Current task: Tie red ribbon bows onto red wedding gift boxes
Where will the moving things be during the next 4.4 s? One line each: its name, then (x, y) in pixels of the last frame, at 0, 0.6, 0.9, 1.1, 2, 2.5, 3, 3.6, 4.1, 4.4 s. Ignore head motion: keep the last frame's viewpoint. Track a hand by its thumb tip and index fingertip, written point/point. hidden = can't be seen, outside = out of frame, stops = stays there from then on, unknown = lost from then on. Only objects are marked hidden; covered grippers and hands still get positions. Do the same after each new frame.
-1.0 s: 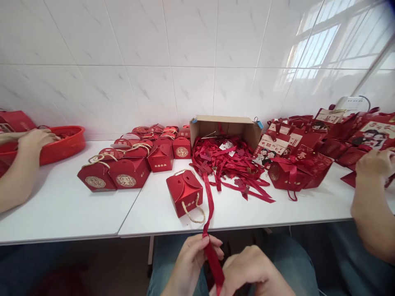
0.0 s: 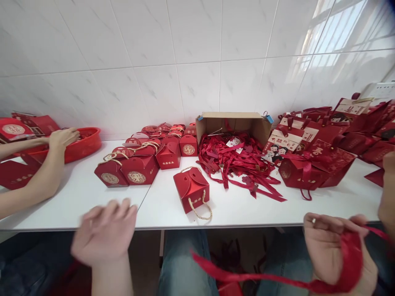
red gift box with gold rope handle: (192, 190) (192, 190) (195, 190) (202, 197) (203, 200) (202, 202) (202, 204) (205, 206) stops
red satin ribbon: (346, 271) (282, 212) (275, 221) (258, 214) (229, 190) (223, 209) (223, 213) (223, 216) (222, 218) (224, 220)
left hand: (91, 226)/(111, 217) (177, 166)/(180, 166) (188, 182)/(191, 172) (197, 189)/(208, 180) (209, 183)/(210, 188) (205, 177)/(204, 184) (195, 184)/(192, 188) (185, 184)/(182, 176) (181, 185)/(180, 177) (182, 186)/(181, 177)
right hand: (356, 221)/(358, 221) (278, 208)/(279, 219) (271, 208)/(266, 210) (251, 199)/(249, 214) (222, 187)/(236, 200) (219, 177)/(218, 170) (223, 150)/(222, 160) (196, 176)/(193, 182) (195, 177)/(194, 189) (195, 177)/(196, 190)

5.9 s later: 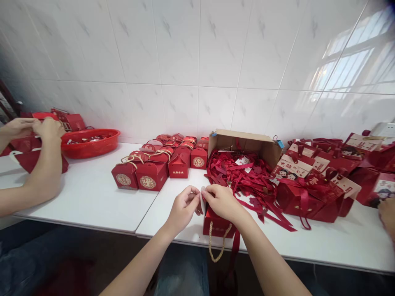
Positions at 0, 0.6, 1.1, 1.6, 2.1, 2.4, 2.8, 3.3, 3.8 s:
red gift box with gold rope handle: (218, 221) (220, 213) stops
red satin ribbon: (236, 238) (235, 216) (224, 201) (218, 198) (219, 199) (220, 196) (223, 195) (224, 195) (225, 198)
left hand: (202, 194)/(200, 197) (174, 207)/(173, 210) (163, 205)/(162, 208) (161, 205)/(158, 206) (199, 216)/(204, 210) (185, 188)/(187, 181) (175, 165)/(183, 166) (199, 142)/(209, 146) (221, 139)/(232, 147)
right hand: (203, 190)/(206, 204) (240, 220)/(242, 217) (251, 216)/(253, 217) (262, 204)/(265, 208) (246, 211)/(241, 219) (257, 199)/(253, 201) (271, 179)/(270, 178) (267, 149)/(256, 154) (254, 135)/(247, 143)

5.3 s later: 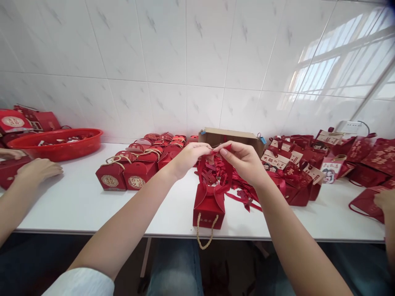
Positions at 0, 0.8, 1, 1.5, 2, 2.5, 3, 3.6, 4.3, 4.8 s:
red satin ribbon: (211, 179) (210, 189) (208, 195) (210, 194) (210, 195) (209, 196) (215, 196) (218, 194) (212, 192) (211, 191)
left hand: (214, 151)/(213, 159) (161, 193)/(161, 188) (155, 214)/(154, 214) (203, 195)/(195, 190) (202, 190)/(186, 198) (203, 193)/(195, 192) (212, 203)/(215, 195) (208, 188)/(211, 188) (209, 191)/(209, 187) (211, 183)/(209, 187)
right hand: (219, 151)/(212, 153) (259, 193)/(256, 193) (265, 208)/(261, 206) (221, 195)/(226, 203) (225, 195)/(234, 205) (225, 198)/(229, 203) (225, 199)/(234, 208) (222, 194)/(221, 191) (210, 189)/(208, 192) (209, 191)/(206, 191)

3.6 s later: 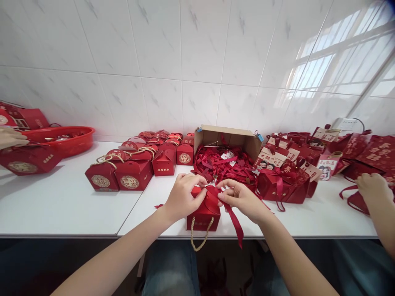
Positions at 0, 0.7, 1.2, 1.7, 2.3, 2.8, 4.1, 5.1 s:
red gift box with gold rope handle: (204, 210) (203, 212) (203, 212) (203, 212) (203, 212) (203, 212) (203, 212) (196, 220)
red satin ribbon: (213, 193) (207, 192) (206, 191) (203, 194) (204, 186) (202, 191) (203, 192) (202, 202)
left hand: (203, 188)/(206, 187) (204, 190)/(204, 187) (206, 183)/(204, 187) (197, 194)/(188, 200) (210, 169)/(211, 173) (200, 196)/(200, 193) (197, 190)/(195, 186) (198, 199)/(199, 201)
right hand: (218, 194)/(217, 190) (206, 188)/(203, 191) (204, 191)/(202, 191) (206, 189)/(206, 193) (201, 194)/(198, 196) (202, 193)/(198, 200) (202, 196)/(201, 201) (203, 197)/(202, 196)

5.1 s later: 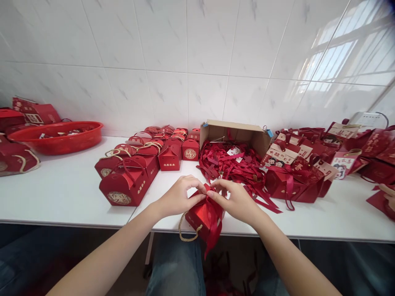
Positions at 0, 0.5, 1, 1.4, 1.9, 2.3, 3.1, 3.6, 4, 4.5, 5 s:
left hand: (205, 195)/(206, 197) (198, 190)/(202, 189) (202, 194)/(200, 196) (202, 194)/(199, 195) (199, 185)/(192, 191) (198, 192)/(195, 192) (201, 195)/(198, 195) (208, 196)/(197, 194) (205, 193)/(197, 195) (212, 192)/(195, 195) (212, 196)/(195, 195)
right hand: (209, 193)/(209, 191) (219, 197)/(202, 201) (219, 197)/(201, 202) (219, 199)/(201, 202) (218, 199)/(201, 202) (218, 199)/(201, 202) (218, 199)/(201, 203) (218, 200)/(201, 203) (218, 200)/(202, 204) (216, 188)/(220, 188) (221, 186)/(232, 191)

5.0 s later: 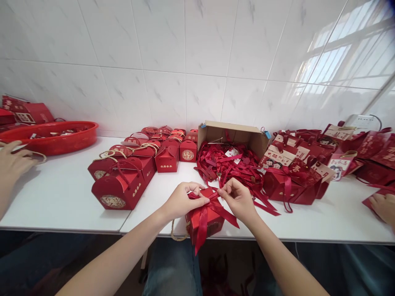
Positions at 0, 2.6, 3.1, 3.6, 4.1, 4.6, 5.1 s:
red gift box with gold rope handle: (205, 215) (298, 170) stops
red satin ribbon: (208, 202) (304, 160) stops
red gift box with red cord handle: (118, 190) (118, 190) (118, 190) (145, 187) (188, 197) (188, 199) (200, 200)
red satin ribbon: hidden hidden hidden (261, 203) (257, 203) (278, 225) (332, 279)
left hand: (209, 200)/(191, 199) (177, 202)/(174, 199) unknown
right hand: (219, 189)/(229, 194) (279, 179)/(324, 172) (285, 199)/(299, 196) (273, 201)/(272, 203) (262, 203)/(263, 205) unknown

